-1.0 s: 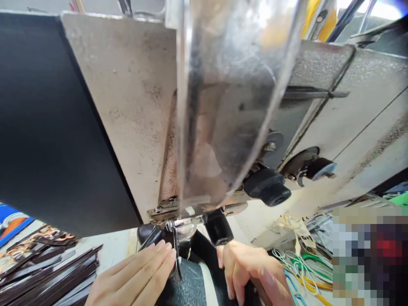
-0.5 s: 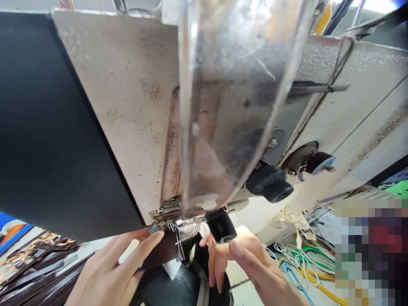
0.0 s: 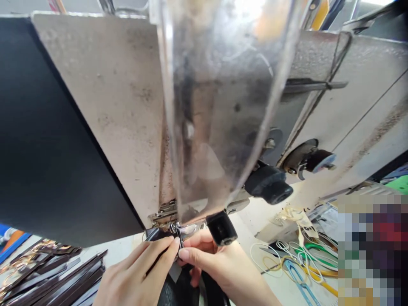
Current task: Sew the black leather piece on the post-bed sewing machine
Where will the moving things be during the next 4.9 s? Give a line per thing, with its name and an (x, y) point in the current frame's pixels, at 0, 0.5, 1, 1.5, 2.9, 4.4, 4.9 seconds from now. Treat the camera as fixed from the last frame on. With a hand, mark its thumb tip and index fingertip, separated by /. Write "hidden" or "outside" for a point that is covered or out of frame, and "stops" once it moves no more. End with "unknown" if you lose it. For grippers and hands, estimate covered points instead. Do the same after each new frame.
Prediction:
black leather piece: (167, 247) (167, 254) (166, 253) (171, 254) (169, 250) hidden (189, 226)
left hand: (161, 270)/(175, 248) (166, 244)/(173, 240) (170, 243)/(173, 241) (168, 241)/(172, 241) (158, 268)/(173, 243) unknown
right hand: (178, 252)/(179, 259) (183, 248)/(180, 255) (191, 246)/(178, 245) (178, 237)/(181, 249) (209, 230)/(202, 230) unknown

